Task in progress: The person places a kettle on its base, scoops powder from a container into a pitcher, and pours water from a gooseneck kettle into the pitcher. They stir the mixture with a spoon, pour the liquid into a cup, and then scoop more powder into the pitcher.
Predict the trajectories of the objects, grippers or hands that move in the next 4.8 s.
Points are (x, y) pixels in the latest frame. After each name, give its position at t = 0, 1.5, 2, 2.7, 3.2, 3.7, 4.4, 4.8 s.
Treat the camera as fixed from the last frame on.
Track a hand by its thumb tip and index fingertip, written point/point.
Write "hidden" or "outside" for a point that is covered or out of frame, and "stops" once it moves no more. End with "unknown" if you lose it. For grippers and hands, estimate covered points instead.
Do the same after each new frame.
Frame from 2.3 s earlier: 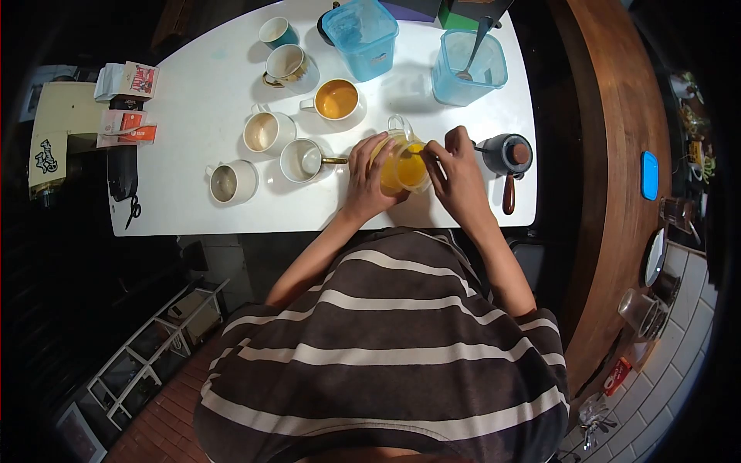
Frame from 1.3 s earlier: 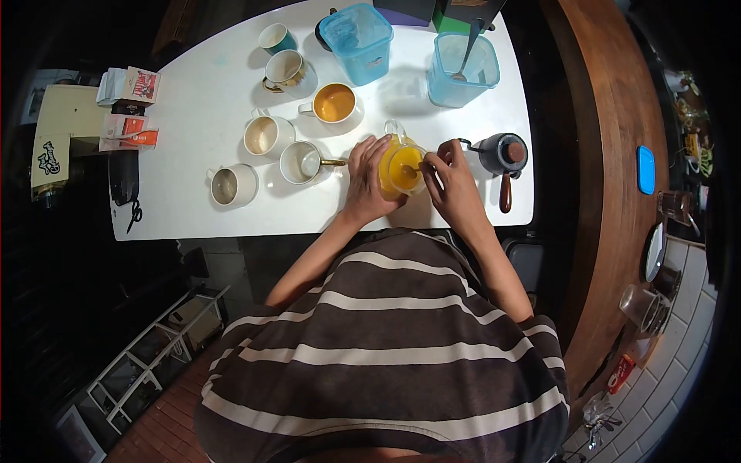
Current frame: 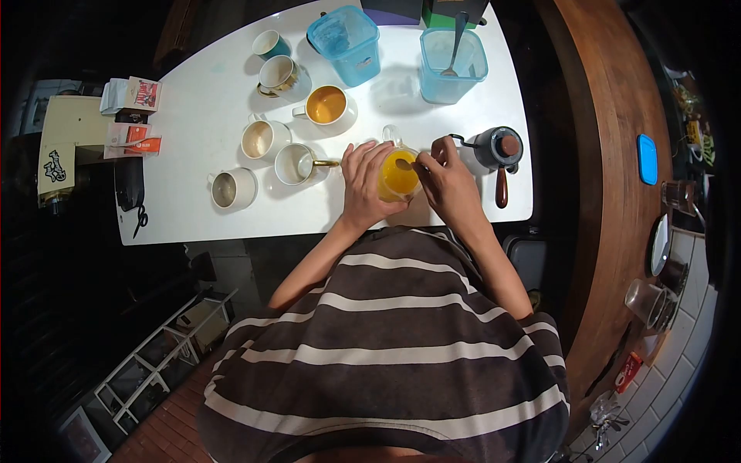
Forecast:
small metal spoon: (416, 167) (412, 161) (410, 162) (429, 156) (439, 146) (351, 90) (326, 103) (329, 103)
left hand: (408, 196)/(391, 146) (404, 188)/(387, 143) (402, 188)/(387, 144) (406, 180)/(380, 140) (399, 198)/(366, 145) (316, 200)/(303, 196) (254, 208)/(220, 212) (241, 198)/(209, 192)
right hand: (417, 169)/(417, 159) (412, 164)/(415, 154) (412, 164)/(416, 155) (447, 154)/(450, 154) (467, 134)/(464, 148) (363, 77)/(372, 81) (329, 84)/(345, 90) (333, 87)/(349, 93)

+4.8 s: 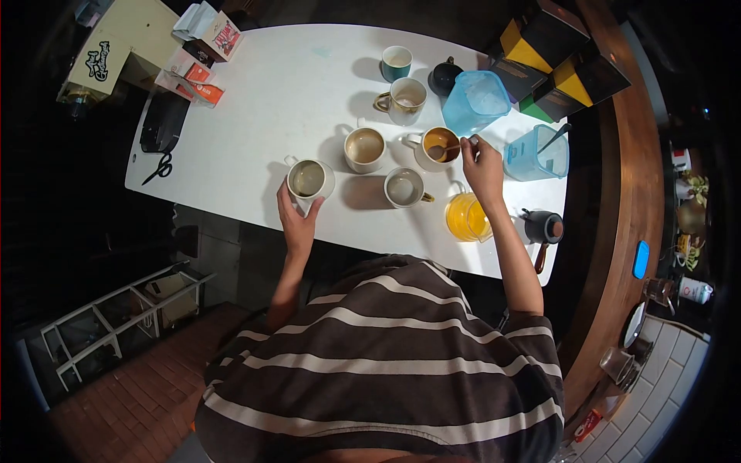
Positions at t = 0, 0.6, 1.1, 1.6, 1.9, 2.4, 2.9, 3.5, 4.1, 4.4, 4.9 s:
glass pitcher: (469, 216) (469, 216) (469, 216) (472, 217) (472, 217) (464, 223) (462, 225) (454, 227) (492, 239) (512, 228) (506, 188)
white mug with grey interior: (309, 181) (304, 155) (303, 145) stops
white mug with cream interior: (365, 149) (365, 149) (365, 149) (365, 149) (365, 149) (365, 149) (365, 150) (363, 154) (363, 150) (363, 142) (407, 173)
left hand: (321, 194)/(286, 174) (313, 169)/(283, 145) (303, 169)/(263, 147) (300, 154)/(273, 134) (311, 149)/(295, 126) (359, 169)/(348, 134) (380, 171)/(350, 127) (382, 172)/(355, 133) (386, 170)/(352, 128) (387, 167)/(355, 118) (414, 210)/(399, 133)
right hand: (463, 137)/(468, 145) (463, 142)/(469, 151) (471, 148)/(480, 163) (504, 211)/(489, 185) (505, 219)/(493, 189) (503, 230)/(498, 204) (495, 214)/(498, 206) (488, 230)/(479, 242) (531, 229)/(526, 256) (554, 211)/(555, 244) (543, 151)/(553, 179)

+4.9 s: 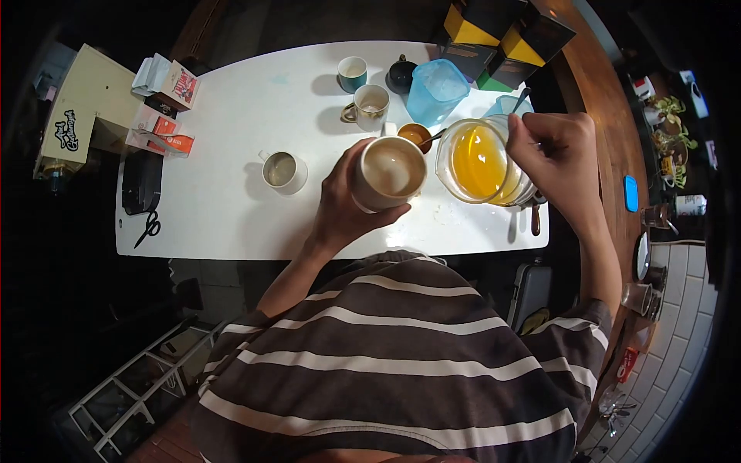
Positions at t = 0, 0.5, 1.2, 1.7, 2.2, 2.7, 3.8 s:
glass pitcher: (484, 162) (457, 152) (451, 131) (443, 117) (451, 120) (466, 140) (559, 143)
white mug with cream interior: (390, 172) (404, 180) (406, 181) (404, 181) (407, 181) (407, 181) (396, 170)
left hand: (405, 205)/(374, 137) (416, 215)/(391, 143) (419, 220)/(392, 144) (420, 222)/(392, 143) (425, 226)/(394, 138) (426, 230)/(398, 137) (410, 214)/(385, 127)
right hand: (509, 117)/(525, 139) (459, 116)/(486, 132) (450, 126)/(483, 138) (446, 150)/(478, 153) (457, 188)/(478, 185) (459, 220)/(511, 214) (618, 149)/(608, 174)

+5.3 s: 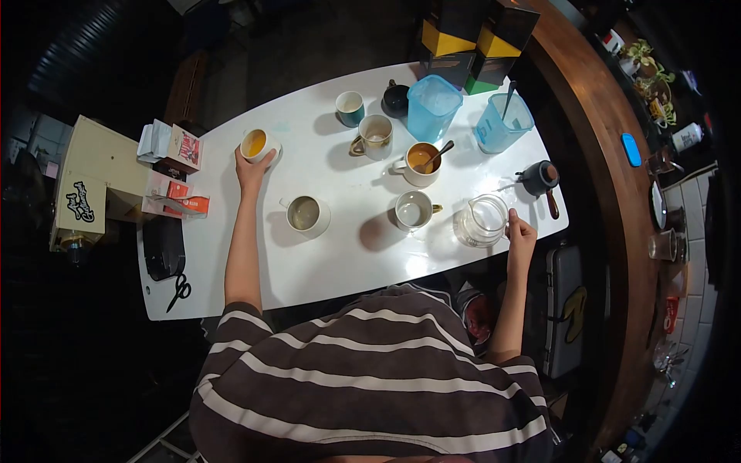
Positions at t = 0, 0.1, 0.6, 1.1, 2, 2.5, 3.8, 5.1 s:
white mug with grey interior: (307, 215) (307, 215) (307, 215) (307, 215) (306, 216) (324, 215) (372, 206) (372, 206)
white mug with gold handle: (413, 211) (413, 211) (413, 211) (413, 211) (413, 211) (425, 211) (435, 209) (435, 209)
blue plastic container of orange powder: (504, 123) (504, 123) (504, 123) (504, 123) (504, 123) (504, 123) (504, 123) (541, 132)
long metal spoon: (508, 100) (508, 100) (508, 100) (508, 100) (508, 100) (508, 100) (508, 100) (550, 112)
right hand: (512, 207)/(512, 233) (513, 207)/(513, 233) (513, 205)/(509, 229) (518, 201)/(512, 226) (400, 231)/(421, 181) (411, 222)/(429, 185) (522, 174)/(525, 167) (552, 107)/(548, 96)

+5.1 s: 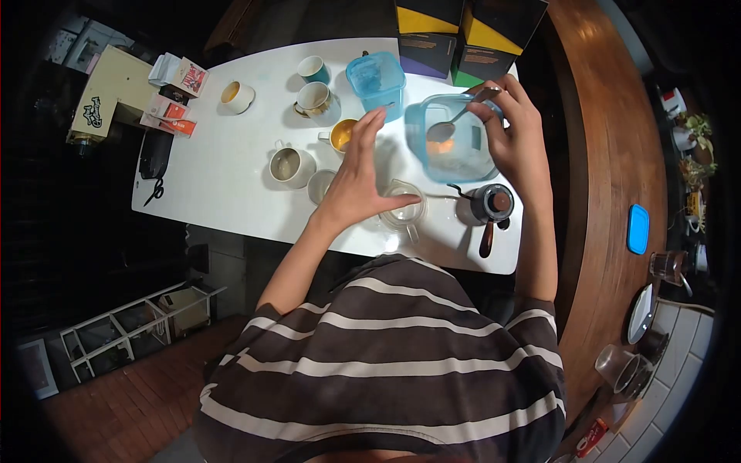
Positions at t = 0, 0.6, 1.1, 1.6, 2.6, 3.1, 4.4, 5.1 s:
blue plastic container of orange powder: (454, 138) (435, 159) (437, 168) (436, 171) (435, 166) (437, 165) (423, 157) (422, 157)
long metal spoon: (463, 112) (467, 159) (454, 177) (447, 178) (470, 182) (486, 187) (476, 172) (462, 170)
left hand: (414, 193)/(386, 112) (422, 176)/(396, 103) (415, 186)/(397, 114) (417, 186)/(396, 112) (423, 180)/(395, 111) (425, 176)/(400, 111) (420, 171)/(381, 103) (411, 167)/(377, 104)
right hand: (482, 109)/(475, 92) (479, 175)/(468, 144) (478, 203)/(468, 187) (471, 211)/(460, 198) (481, 206)/(482, 194) (488, 193)/(516, 186) (486, 187)/(505, 176) (479, 185)/(498, 171)

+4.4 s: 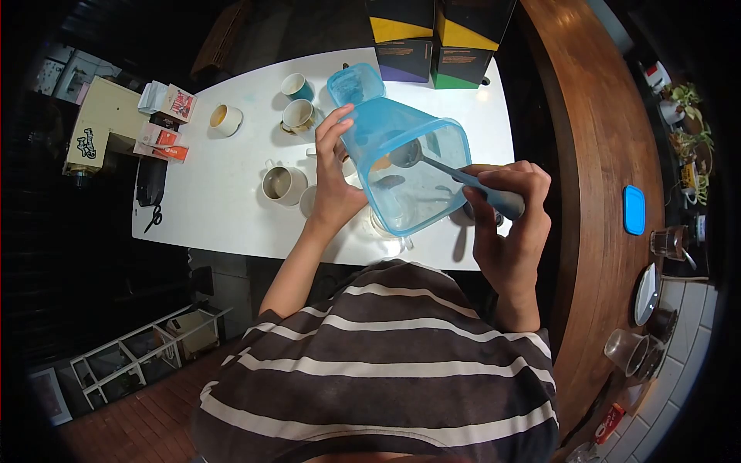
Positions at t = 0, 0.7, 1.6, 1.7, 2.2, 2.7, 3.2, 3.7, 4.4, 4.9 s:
blue plastic container of orange powder: (405, 164) (404, 164) (392, 161) (390, 160) (334, 131) (298, 137) (296, 144) (360, 173) (393, 188) (394, 182)
long metal spoon: (454, 175) (441, 173) (454, 167) (459, 162) (477, 159) (454, 195) (427, 215) (441, 194) (406, 212) (436, 182)
left hand: (404, 179)/(356, 117) (395, 175)/(353, 119) (390, 175)/(340, 118) (387, 175)/(337, 118) (337, 161)/(283, 119) (311, 166)/(249, 137) (310, 171)/(251, 143) (361, 187)/(310, 139) (387, 199)/(345, 146) (382, 195)/(346, 142)
right hand: (465, 188)/(481, 175) (459, 186)/(475, 171) (483, 175)/(498, 164) (495, 169)/(507, 160) (531, 159)/(536, 155) (487, 190)/(492, 186) (455, 236)/(440, 221) (489, 220)/(507, 214) (427, 230)/(422, 220) (462, 176)/(469, 172)

